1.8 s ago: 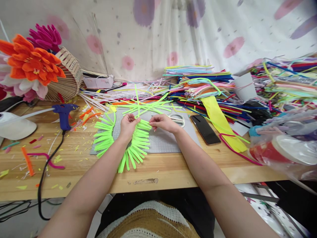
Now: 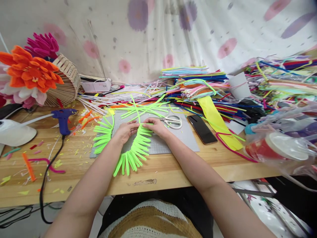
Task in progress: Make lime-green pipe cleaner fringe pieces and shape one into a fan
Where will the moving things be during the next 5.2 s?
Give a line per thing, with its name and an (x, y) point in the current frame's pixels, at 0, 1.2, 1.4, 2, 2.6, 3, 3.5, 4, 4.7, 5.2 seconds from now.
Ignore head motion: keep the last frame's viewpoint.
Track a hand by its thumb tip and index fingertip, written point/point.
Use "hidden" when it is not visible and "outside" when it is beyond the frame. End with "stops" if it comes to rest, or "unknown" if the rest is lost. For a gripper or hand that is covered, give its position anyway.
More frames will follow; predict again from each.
left hand: (140, 125)/(137, 121) (142, 121)/(141, 119) (142, 121)/(141, 119) (143, 120)/(141, 119) (143, 119)/(140, 120) (144, 119)/(140, 120) (144, 120)/(140, 121) (137, 117)/(136, 119) (144, 123)/(142, 118) (143, 119)/(142, 118)
right hand: (142, 126)/(144, 125) (145, 120)/(146, 122) (144, 120)/(145, 122) (143, 120)/(143, 122) (143, 121)/(142, 122) (143, 122)/(141, 123) (144, 121)/(144, 122) stops

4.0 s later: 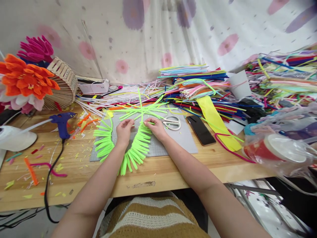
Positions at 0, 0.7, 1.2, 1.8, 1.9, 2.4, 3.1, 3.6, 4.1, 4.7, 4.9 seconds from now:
left hand: (136, 120)/(135, 121) (143, 125)/(140, 120) (142, 122)/(141, 120) (142, 121)/(141, 121) (143, 121)/(141, 121) (142, 124)/(140, 122) (141, 123)/(138, 124) (139, 122)/(136, 123) (137, 121)/(135, 122) (139, 122)/(137, 122) (141, 126)/(139, 123)
right hand: (144, 123)/(145, 124) (145, 122)/(144, 123) (143, 122)/(142, 124) (142, 123)/(143, 124) (143, 122)/(144, 124) (142, 123)/(144, 124) (144, 124)/(144, 126) (144, 125)/(146, 128) (144, 124)/(142, 123) (145, 126)/(144, 125) (152, 124)/(150, 122)

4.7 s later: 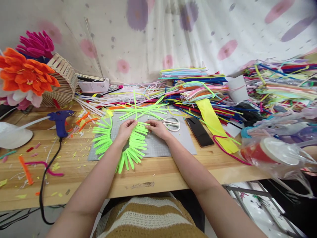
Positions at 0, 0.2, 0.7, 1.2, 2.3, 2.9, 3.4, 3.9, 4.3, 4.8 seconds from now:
lime-green pipe cleaner fringe: (125, 159) (125, 158) (125, 158) (124, 158) (123, 160) (123, 160) (123, 161) (123, 159) (123, 157) (106, 148)
white-handled scissors: (168, 123) (168, 123) (166, 122) (162, 117) (142, 124) (140, 124) (143, 123) (167, 125) (168, 126) (174, 127)
left hand: (140, 122)/(137, 122) (141, 126)/(139, 123) (141, 125)/(138, 124) (138, 123)/(136, 122) (138, 125)/(136, 122) (139, 125)/(139, 124) (139, 125)/(138, 124) (138, 123)/(136, 124) (137, 120)/(136, 123) (134, 131)/(128, 130)
right hand: (145, 127)/(143, 126) (152, 125)/(150, 122) (175, 126)/(171, 121) (162, 126)/(164, 120) (146, 133)/(148, 122) (144, 132)/(147, 123) (146, 128)/(149, 124) (170, 128)/(171, 123) (174, 128)/(170, 123) (155, 127)/(154, 124)

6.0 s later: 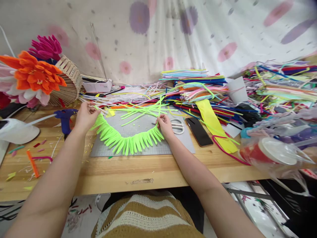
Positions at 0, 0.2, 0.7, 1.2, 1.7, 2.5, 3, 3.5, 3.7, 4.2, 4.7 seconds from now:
lime-green pipe cleaner fringe: (125, 145) (123, 141) (110, 141) (96, 148) (97, 149) (96, 148) (98, 148) (98, 150) stops
white-handled scissors: (175, 126) (175, 126) (175, 126) (175, 126) (175, 126) (180, 117) (174, 118) stops
single lime-green pipe cleaner: hidden hidden hidden hidden (153, 120) (158, 131) (161, 128) (168, 129) (168, 129) (166, 128) (141, 122)
left hand: (100, 110)/(93, 104) (95, 115)/(90, 110) (150, 126)/(148, 127) (128, 120)/(128, 122) (131, 119)/(131, 121) (133, 120)/(131, 122) (137, 122)/(135, 122) (138, 123)/(137, 125) (138, 124)/(138, 125) (137, 125)/(136, 126) (137, 122)/(137, 122)
right hand: (157, 117)/(159, 118) (156, 116)/(159, 118) (151, 119)/(155, 120) (152, 112)/(152, 111) (168, 120)/(167, 120) (163, 114)/(164, 112) (143, 122)/(143, 123) (145, 124)/(145, 126) (145, 124)/(145, 126) (143, 124)/(142, 123) (142, 125)/(140, 125)

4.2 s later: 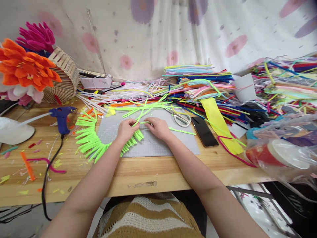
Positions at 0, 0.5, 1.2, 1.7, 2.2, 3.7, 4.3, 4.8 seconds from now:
single lime-green pipe cleaner: (170, 128) (143, 121) (165, 139) (166, 139) stops
right hand: (146, 124)/(144, 122) (144, 124)/(142, 124) (145, 126)/(143, 128) (144, 127)/(144, 129) (146, 127)/(144, 130) stops

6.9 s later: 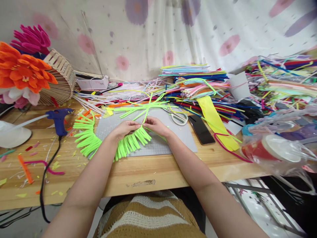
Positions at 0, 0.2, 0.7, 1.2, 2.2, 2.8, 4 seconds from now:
lime-green pipe cleaner fringe: (96, 147) (96, 146) (96, 146) (96, 146) (99, 150) (98, 152) (102, 153)
single lime-green pipe cleaner: (162, 138) (162, 138) (163, 138) (146, 126) (142, 123) stops
left hand: (143, 127)/(142, 127) (143, 127)/(142, 127) (143, 127)/(142, 128) (143, 128)/(142, 129) (141, 123)/(138, 125) (132, 118)/(130, 122) (136, 121)/(135, 124)

